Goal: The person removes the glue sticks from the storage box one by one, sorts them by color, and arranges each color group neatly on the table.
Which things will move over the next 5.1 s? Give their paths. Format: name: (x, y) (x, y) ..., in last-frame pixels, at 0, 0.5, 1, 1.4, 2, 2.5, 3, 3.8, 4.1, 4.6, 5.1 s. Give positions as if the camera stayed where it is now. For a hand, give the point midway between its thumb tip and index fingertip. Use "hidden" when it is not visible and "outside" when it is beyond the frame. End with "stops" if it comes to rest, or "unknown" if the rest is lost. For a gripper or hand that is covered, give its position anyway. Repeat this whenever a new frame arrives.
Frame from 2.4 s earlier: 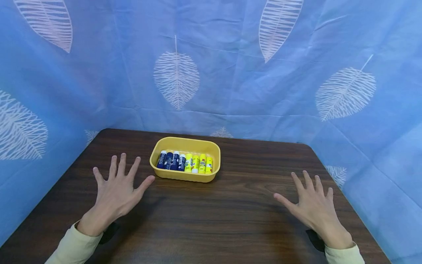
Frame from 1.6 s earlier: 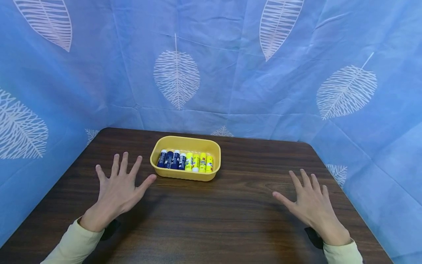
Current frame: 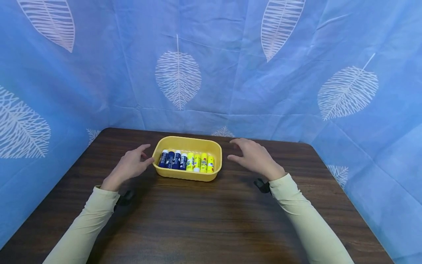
yellow glue stick: (210, 164) (210, 164) (210, 164) (210, 163) (210, 162) (210, 162) (211, 162) (202, 163) (202, 161) (207, 152) (230, 147)
right hand: (234, 151) (218, 155) (213, 160) (212, 162) (212, 162) (213, 161) (214, 159) (204, 164) (205, 160) (210, 151) (229, 145)

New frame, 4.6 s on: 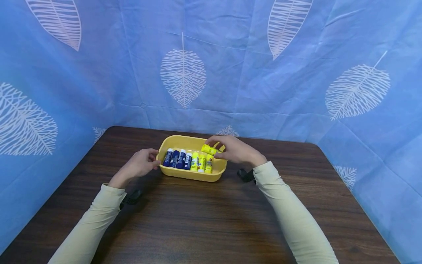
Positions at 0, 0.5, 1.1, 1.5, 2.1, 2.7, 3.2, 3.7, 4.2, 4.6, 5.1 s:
yellow glue stick: (212, 151) (235, 147) (240, 153) (236, 154) stops
yellow glue stick with white end: (202, 164) (202, 164) (202, 164) (202, 164) (202, 164) (202, 164) (202, 164) (201, 166) (203, 165) (203, 165) (205, 151)
right hand: (215, 151) (234, 145) (241, 152) (239, 154) (239, 155) (234, 147) (216, 155) (205, 166) (207, 167) (207, 166) (209, 153)

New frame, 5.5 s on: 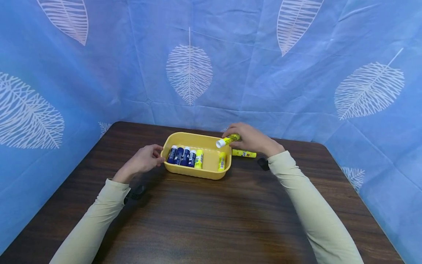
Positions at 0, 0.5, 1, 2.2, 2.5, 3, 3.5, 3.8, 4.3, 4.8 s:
yellow glue stick with white end: (228, 140) (245, 145) (247, 157) (244, 161) stops
pale yellow glue stick: (199, 159) (199, 159) (199, 159) (199, 159) (199, 159) (199, 159) (199, 159) (199, 161) (204, 162) (211, 163)
right hand: (230, 143) (249, 146) (252, 158) (249, 162) (249, 161) (238, 149) (212, 159) (208, 164) (211, 161) (213, 161)

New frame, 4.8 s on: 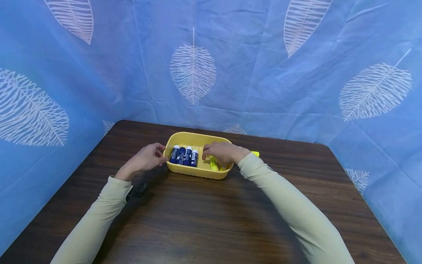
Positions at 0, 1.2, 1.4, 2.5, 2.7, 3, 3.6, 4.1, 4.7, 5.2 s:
pale yellow glue stick: (214, 163) (219, 160) (217, 159) (220, 145) (228, 144) (242, 147) (250, 162) (250, 168) stops
right hand: (216, 161) (224, 161) (222, 159) (223, 146) (231, 144) (245, 148) (255, 163) (253, 169) stops

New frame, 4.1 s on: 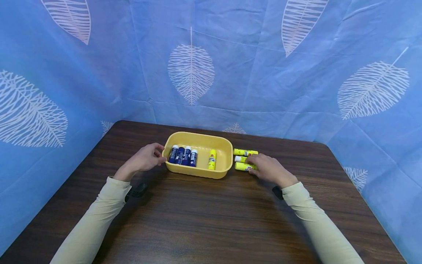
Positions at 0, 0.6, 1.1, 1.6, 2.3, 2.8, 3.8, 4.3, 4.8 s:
yellow glue stick: (212, 159) (212, 159) (212, 159) (212, 159) (212, 159) (212, 159) (211, 162) (207, 159) (219, 151)
right hand: (252, 168) (252, 168) (252, 167) (251, 166) (249, 158) (227, 153) (216, 162) (213, 159) (227, 154)

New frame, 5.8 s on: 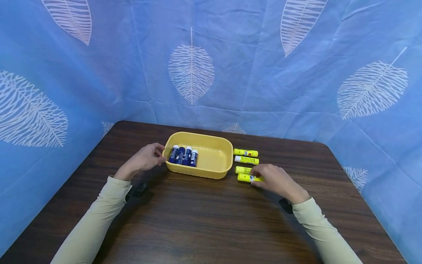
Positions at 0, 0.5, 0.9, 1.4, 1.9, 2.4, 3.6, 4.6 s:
yellow glue stick: (250, 178) (248, 177) (247, 173) (247, 171) stops
right hand: (256, 181) (253, 179) (253, 176) (253, 172) (254, 172) (255, 170) (255, 170) (223, 152)

